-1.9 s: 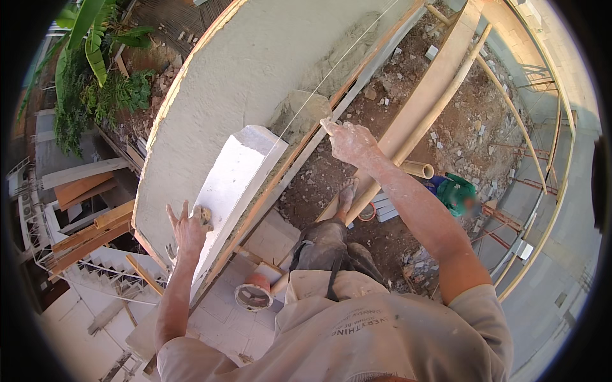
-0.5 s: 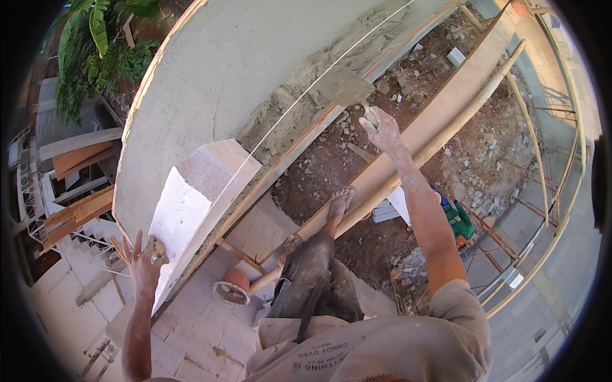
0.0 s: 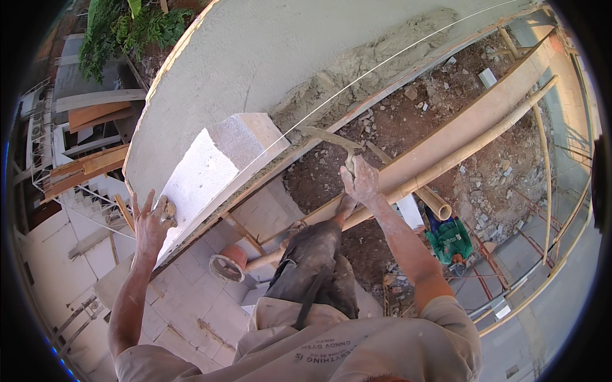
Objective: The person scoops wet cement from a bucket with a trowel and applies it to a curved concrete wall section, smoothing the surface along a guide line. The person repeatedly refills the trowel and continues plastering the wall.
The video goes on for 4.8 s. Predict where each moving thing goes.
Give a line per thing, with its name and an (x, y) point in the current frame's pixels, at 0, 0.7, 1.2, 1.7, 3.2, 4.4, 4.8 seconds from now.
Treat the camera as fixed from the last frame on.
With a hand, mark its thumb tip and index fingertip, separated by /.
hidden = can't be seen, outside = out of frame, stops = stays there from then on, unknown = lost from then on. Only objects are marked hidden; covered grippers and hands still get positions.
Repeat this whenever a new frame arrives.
cement-covered steel trowel: (338, 142) (436, 62) (441, 91) (310, 132) (370, 81) (425, 41) (445, 43)
left hand: (169, 226)/(162, 199) (167, 230)/(158, 204) (173, 228)/(164, 201) (184, 217)/(176, 192) (175, 209)/(174, 192) (172, 210)/(172, 193) (175, 227)/(168, 201)
right hand: (344, 168)/(353, 163) (438, 86)/(445, 84) (440, 109)/(438, 118) (319, 162)/(333, 156) (383, 108)/(391, 113) (435, 72)/(437, 77) (456, 70)/(457, 77)

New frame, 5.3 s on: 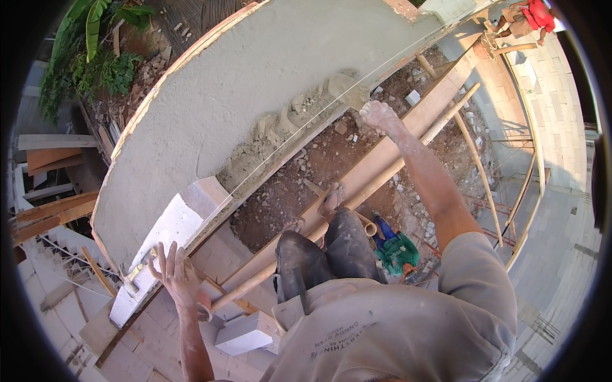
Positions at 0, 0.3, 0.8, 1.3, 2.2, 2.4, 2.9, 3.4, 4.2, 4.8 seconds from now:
cement-covered steel trowel: (354, 95) (366, 92) (308, 82) (295, 97) (237, 137) (220, 143) (274, 105) (348, 61) (343, 91) (344, 110)
left hand: (183, 265)/(181, 252) (211, 291)/(209, 282) (261, 308)/(253, 298) (272, 318)/(265, 311) (268, 318)/(261, 315) (268, 319)/(262, 316) (271, 314)/(266, 310) (271, 313)/(266, 309) (296, 304)/(295, 298) (289, 309)/(289, 304)
right hand: (364, 113)/(367, 115) (373, 107)/(374, 112) (333, 101)/(332, 91) (328, 92)/(315, 87) (264, 132)/(254, 129) (247, 142)/(240, 141) (305, 96)/(291, 96) (373, 59)/(365, 55) (360, 115)/(364, 110) (351, 128)/(355, 121)

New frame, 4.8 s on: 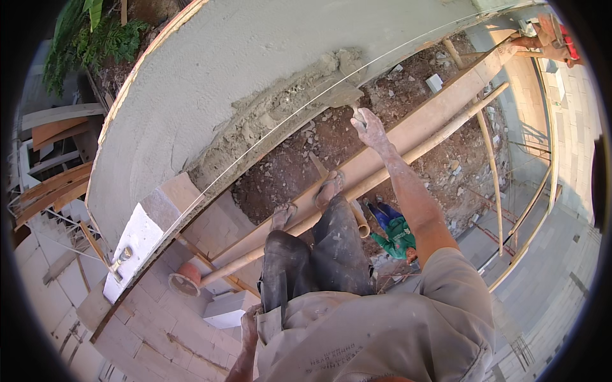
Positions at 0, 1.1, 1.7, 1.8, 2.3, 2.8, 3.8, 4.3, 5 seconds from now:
cement-covered steel trowel: (345, 97) (372, 79) (394, 98) (386, 97) (347, 113) (317, 72) (366, 55) (345, 56) (324, 55)
right hand: (351, 121)/(357, 112) (380, 101)/(385, 104) (387, 113)/(384, 122) (381, 114)/(377, 123) (340, 131)/(350, 130) (346, 87)/(342, 74) (381, 92)/(388, 86) (374, 78)/(375, 69) (338, 85)/(343, 71)

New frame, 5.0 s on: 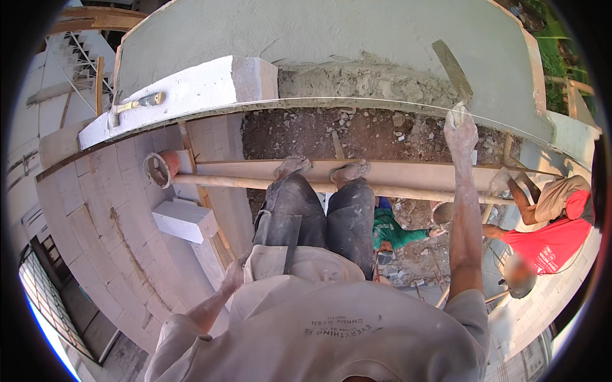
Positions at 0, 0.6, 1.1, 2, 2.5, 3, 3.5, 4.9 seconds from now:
cement-covered steel trowel: (457, 80) (414, 96) (325, 99) (314, 93) (308, 98) (304, 91) (332, 100) (351, 109)
left hand: (258, 261)/(255, 251) (241, 169)/(239, 168) (234, 251)/(232, 247) (223, 241)/(223, 235) (222, 228)/(221, 222) (197, 227)/(196, 223) (215, 227)/(215, 220) (244, 242)/(244, 237)
right hand: (450, 106)/(458, 101) (413, 123)/(410, 129) (316, 124)/(325, 126) (317, 113)/(319, 121) (315, 122)/(317, 134) (309, 116)/(312, 124) (341, 121)/(339, 132) (355, 133)/(364, 132)

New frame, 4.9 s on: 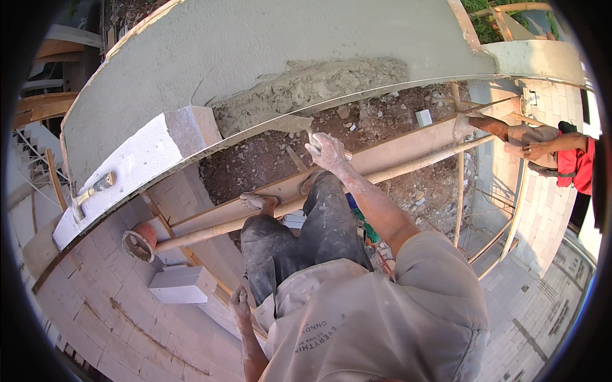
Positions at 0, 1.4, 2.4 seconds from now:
cement-covered steel trowel: (295, 125) (116, 235) (127, 262)
left hand: (246, 291)/(244, 287) (275, 339)/(274, 336) (209, 355)/(207, 357)
right hand: (308, 147)/(315, 143) (136, 231)/(129, 223) (134, 262)/(133, 254)

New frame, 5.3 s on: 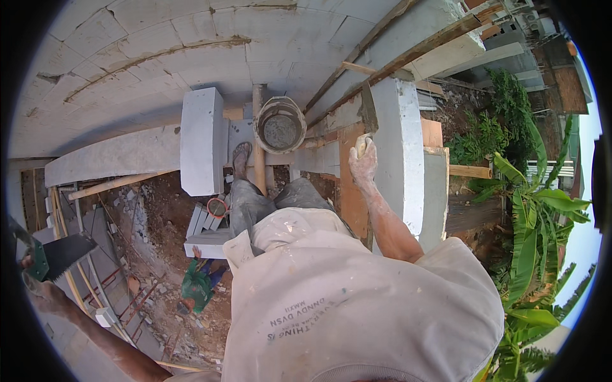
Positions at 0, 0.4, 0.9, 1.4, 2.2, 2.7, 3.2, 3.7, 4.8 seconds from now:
cement-covered steel trowel: (369, 117) (382, 96) (333, 112) (344, 167) (198, 196) (208, 343) outside outside outside
hand saw with green handle: (57, 255) (158, 257) (191, 271) (179, 301) (209, 312) (248, 341) (282, 381) outside outside
left hand: (39, 271)/(40, 265) (138, 262)/(134, 261) (185, 279)/(181, 279) (163, 303)/(164, 303) (224, 314)/(222, 318) (254, 324)/(253, 331) (287, 361)/(286, 367) (352, 309)/(352, 316) (359, 319)/(360, 322)
right hand: (353, 148)/(365, 138) (365, 121)/(380, 114) (338, 145)/(348, 138) (359, 190)/(366, 181) (234, 214)/(239, 200) (242, 341)/(238, 331) (273, 374)/(264, 373) outside outside

